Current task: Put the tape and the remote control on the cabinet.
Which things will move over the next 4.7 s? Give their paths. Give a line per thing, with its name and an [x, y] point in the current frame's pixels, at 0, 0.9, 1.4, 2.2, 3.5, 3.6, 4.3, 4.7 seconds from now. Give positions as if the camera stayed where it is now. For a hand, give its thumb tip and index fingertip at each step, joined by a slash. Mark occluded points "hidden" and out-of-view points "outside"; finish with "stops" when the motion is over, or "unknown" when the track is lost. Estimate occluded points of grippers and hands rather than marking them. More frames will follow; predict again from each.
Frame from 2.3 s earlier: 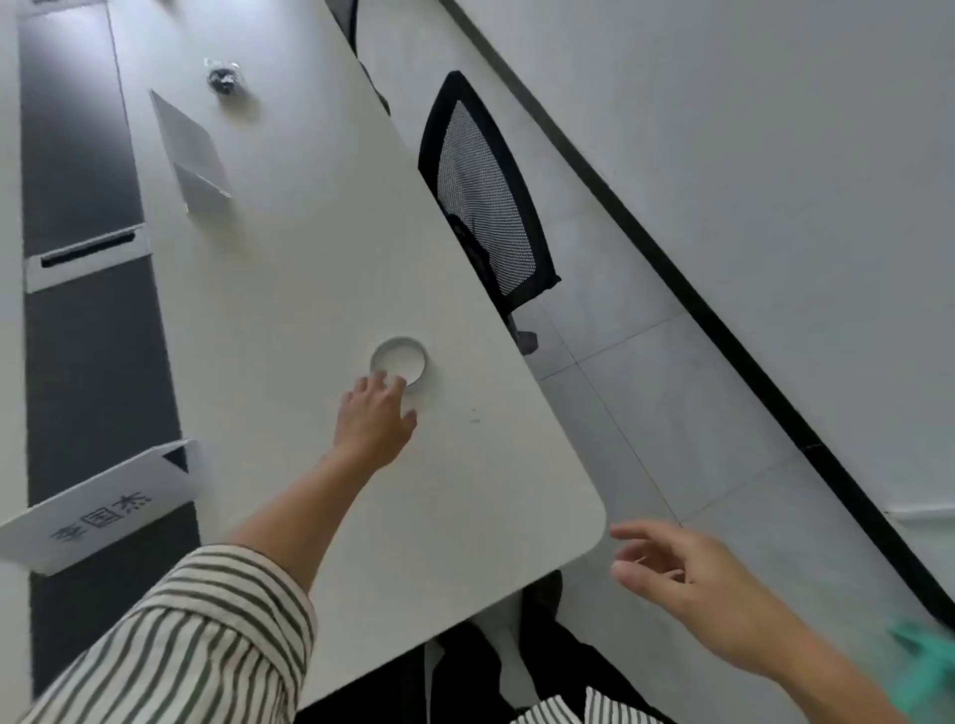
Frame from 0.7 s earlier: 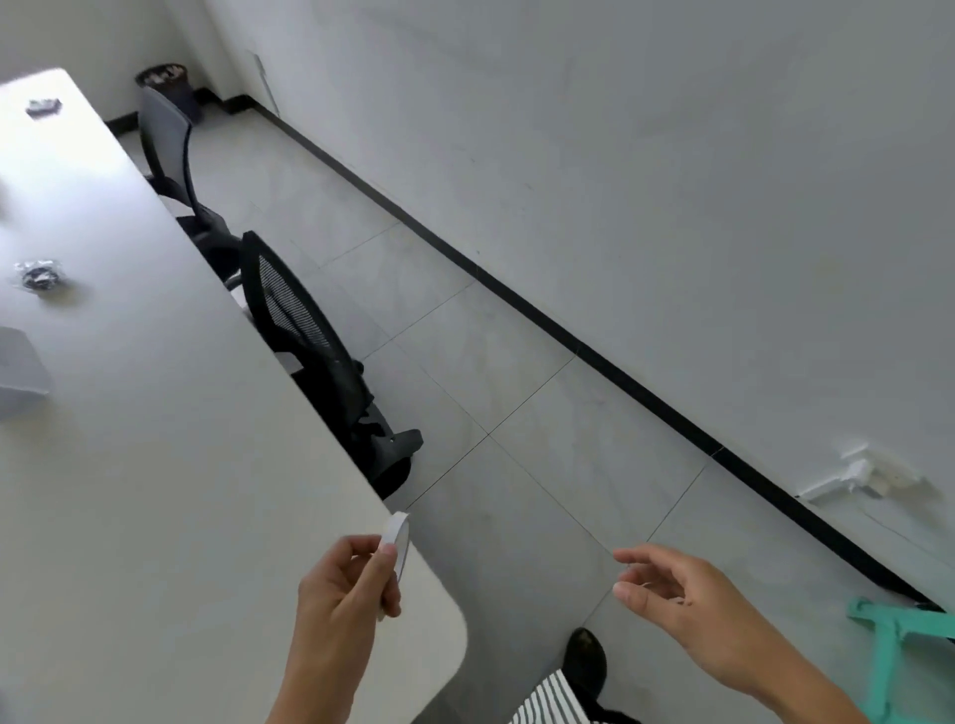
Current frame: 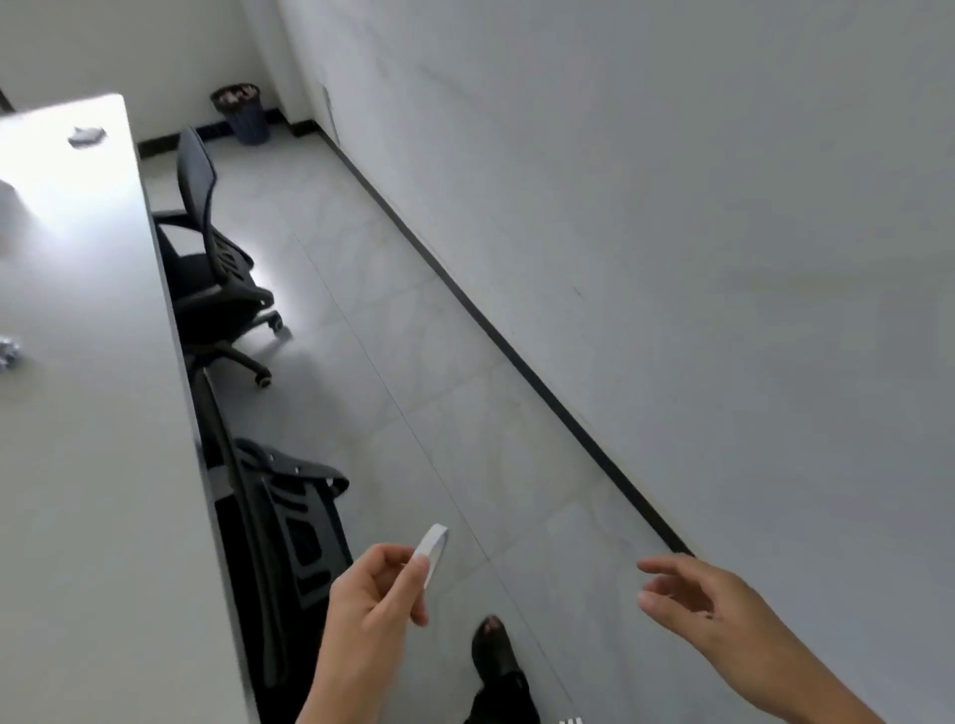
white tape roll: [431, 554] [280, 217] [108, 153] outside outside outside [145, 84] [181, 65]
black tape roll in clear wrapper: [6, 354] [6, 354] [6, 354] [6, 354] outside outside [174, 100] [194, 74]
left hand: [421, 557]/[429, 568] [277, 233]/[286, 233] [109, 159]/[117, 168] outside outside outside [155, 80]/[163, 102] [185, 72]/[179, 66]
right hand: [635, 604]/[628, 577] [401, 188]/[395, 185] [253, 160]/[247, 158] [23, 217]/[19, 228] outside outside [178, 111]/[174, 95] [199, 68]/[201, 69]

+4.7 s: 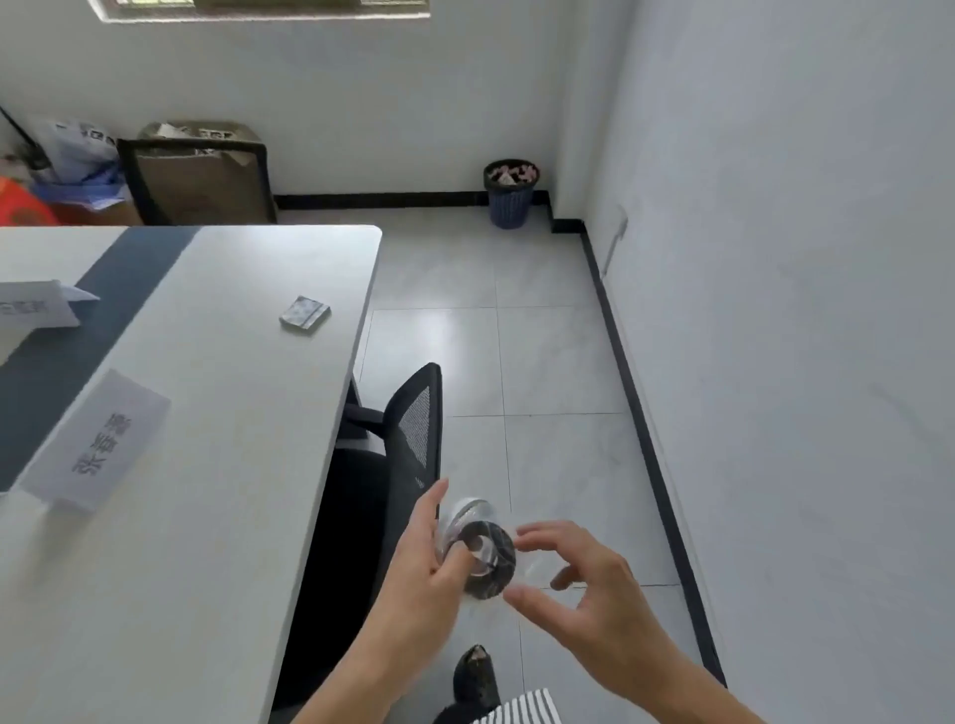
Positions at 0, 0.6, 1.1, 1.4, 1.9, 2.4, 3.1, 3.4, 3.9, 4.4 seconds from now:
white tape roll: [466, 522] [517, 301] [409, 263] [334, 240] [319, 291] [352, 267] [546, 255] [665, 278] [841, 429] outside
black tape roll in clear wrapper: [485, 558] [515, 318] [427, 273] [356, 246] [344, 276] [371, 249] [546, 235] [655, 259] [815, 398] outside
white patterned square pack: [304, 313] [304, 313] [304, 313] [304, 313] [300, 315] [309, 332] [420, 243] [498, 254] [556, 447] outside
left hand: [467, 541]/[461, 477] [524, 292]/[522, 289] [413, 260]/[417, 258] [338, 235]/[341, 235] [319, 289]/[321, 285] [349, 265]/[349, 263] [535, 258]/[534, 257] [661, 285]/[658, 282] [838, 443]/[830, 441] outside
right hand: [507, 589]/[509, 546] [663, 352]/[662, 346] [524, 227]/[519, 222] [434, 215]/[425, 215] [308, 296]/[286, 300] [301, 317]/[281, 316] [413, 230]/[405, 233] [524, 256]/[503, 245] [623, 480]/[588, 456] outside

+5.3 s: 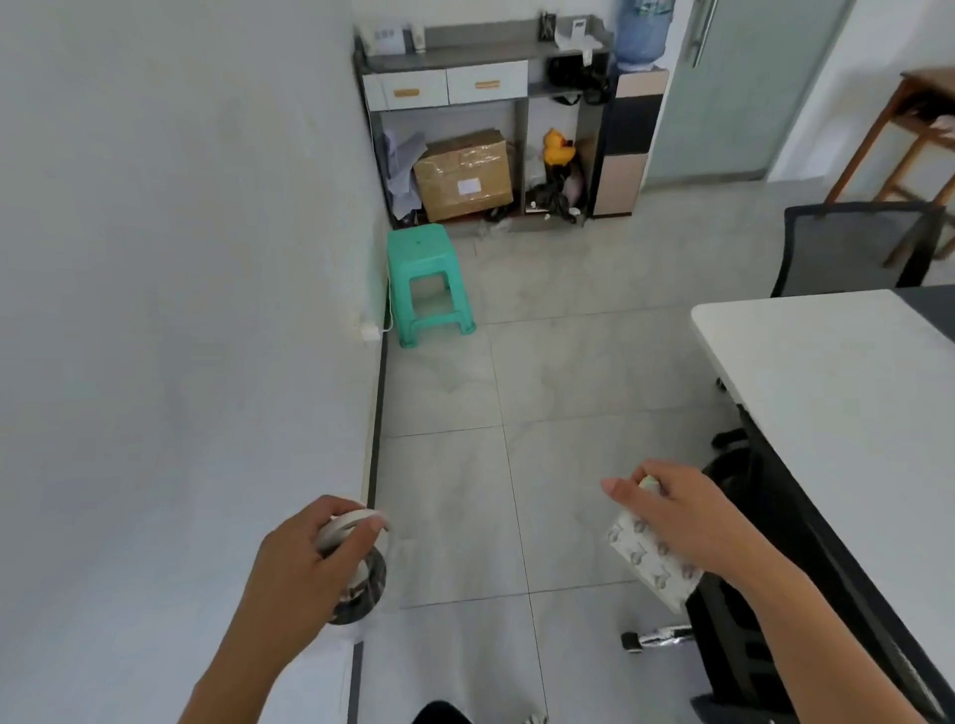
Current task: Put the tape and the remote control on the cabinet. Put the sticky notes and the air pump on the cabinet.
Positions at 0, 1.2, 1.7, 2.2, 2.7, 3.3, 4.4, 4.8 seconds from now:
white tape roll: [351, 530] [482, 142] [467, 97] [468, 58] [452, 41] [460, 51] stops
black tape roll in clear wrapper: [357, 585] [487, 147] [472, 101] [472, 61] [457, 43] stops
white patterned square pack: [657, 555] [594, 130] [560, 85] [546, 54] [508, 32] [495, 31] [475, 46] [475, 47]
left hand: [374, 525]/[374, 530] [494, 127]/[493, 128] [476, 84]/[476, 84] [476, 47]/[478, 46] [457, 27]/[458, 29] [458, 41]/[458, 39] [458, 46]/[459, 48] [462, 30]/[464, 32]
right hand: [602, 480]/[639, 512] [577, 121]/[589, 132] [547, 79]/[556, 88] [536, 49]/[544, 56] [498, 24]/[505, 33] [491, 27]/[493, 33] [472, 43]/[474, 48] [490, 35]/[491, 40]

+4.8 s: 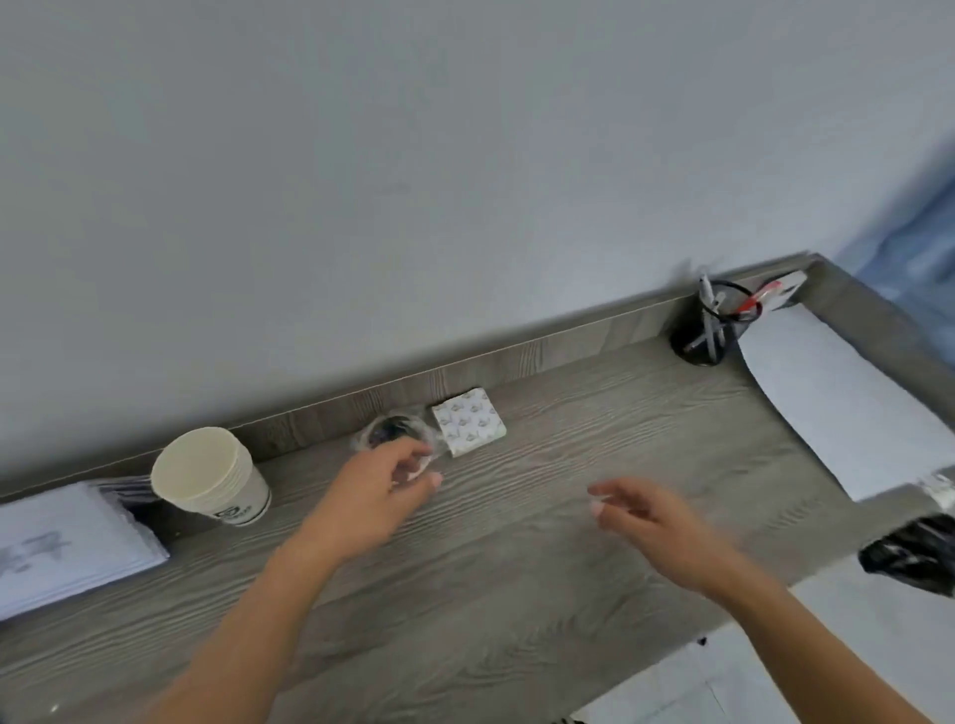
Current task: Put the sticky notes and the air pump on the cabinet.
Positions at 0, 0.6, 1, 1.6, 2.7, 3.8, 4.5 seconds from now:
left hand: [440, 475]/[438, 451] [660, 652]/[678, 651] outside outside outside unknown
right hand: [589, 508]/[581, 491] outside outside unknown

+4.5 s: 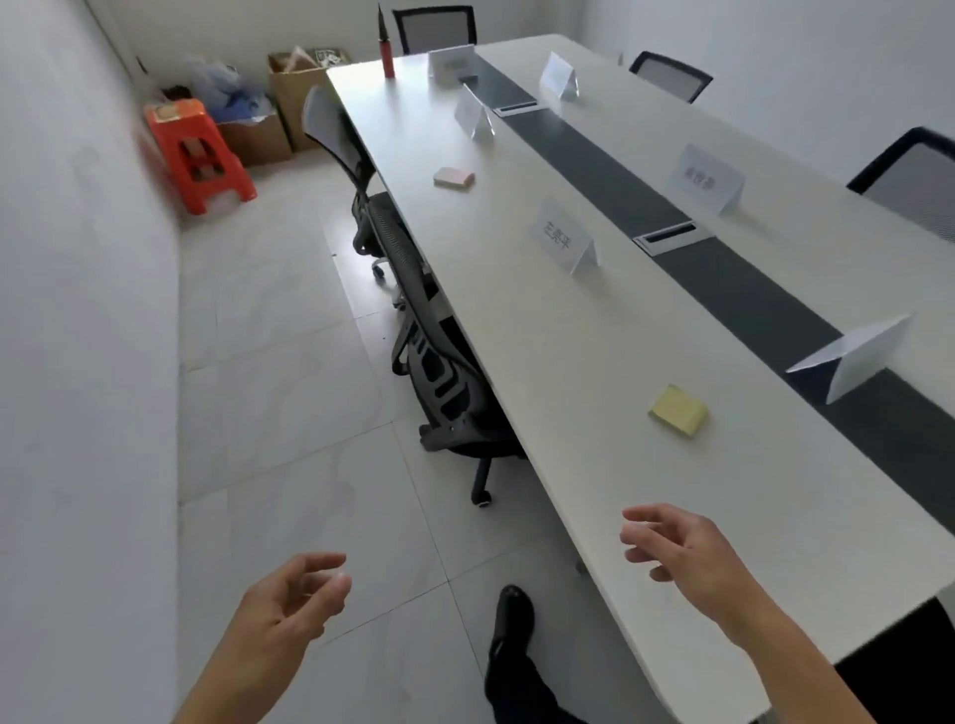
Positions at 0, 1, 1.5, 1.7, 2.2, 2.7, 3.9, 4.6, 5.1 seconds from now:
yellow sticky note pad: [679, 411] [617, 378] [388, 307] [295, 313] [136, 307] [100, 192] [278, 83] [308, 65] [274, 52]
pink notepad: [454, 178] [454, 178] [454, 178] [454, 178] [454, 178] [454, 178] [450, 176] [427, 155] [295, 82]
left hand: [360, 578]/[355, 569] [424, 376]/[430, 368] [338, 274]/[368, 294] [261, 305]/[271, 313] [101, 262]/[144, 303] [97, 171]/[117, 189] [290, 69]/[299, 88] [316, 47]/[325, 67] [276, 21]/[301, 53]
right hand: [625, 526]/[618, 516] [605, 372]/[635, 369] [387, 331]/[396, 287] [295, 331]/[310, 287] [164, 286]/[149, 281] [213, 204]/[216, 204] [424, 153]/[446, 158] [417, 121]/[431, 119] [292, 43]/[284, 36]

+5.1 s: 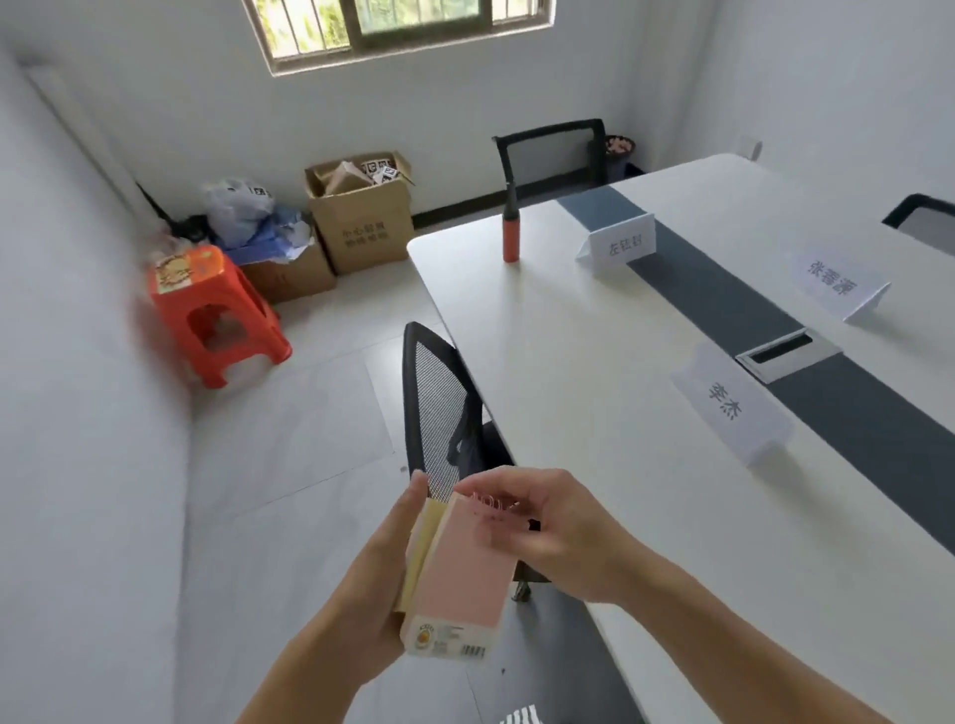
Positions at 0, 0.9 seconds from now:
yellow sticky note pad: [421, 552] outside
pink notepad: [463, 578] [14, 531]
left hand: [433, 472]/[495, 530] outside/[58, 473]
right hand: [477, 527]/[451, 498] [297, 475]/[308, 465]

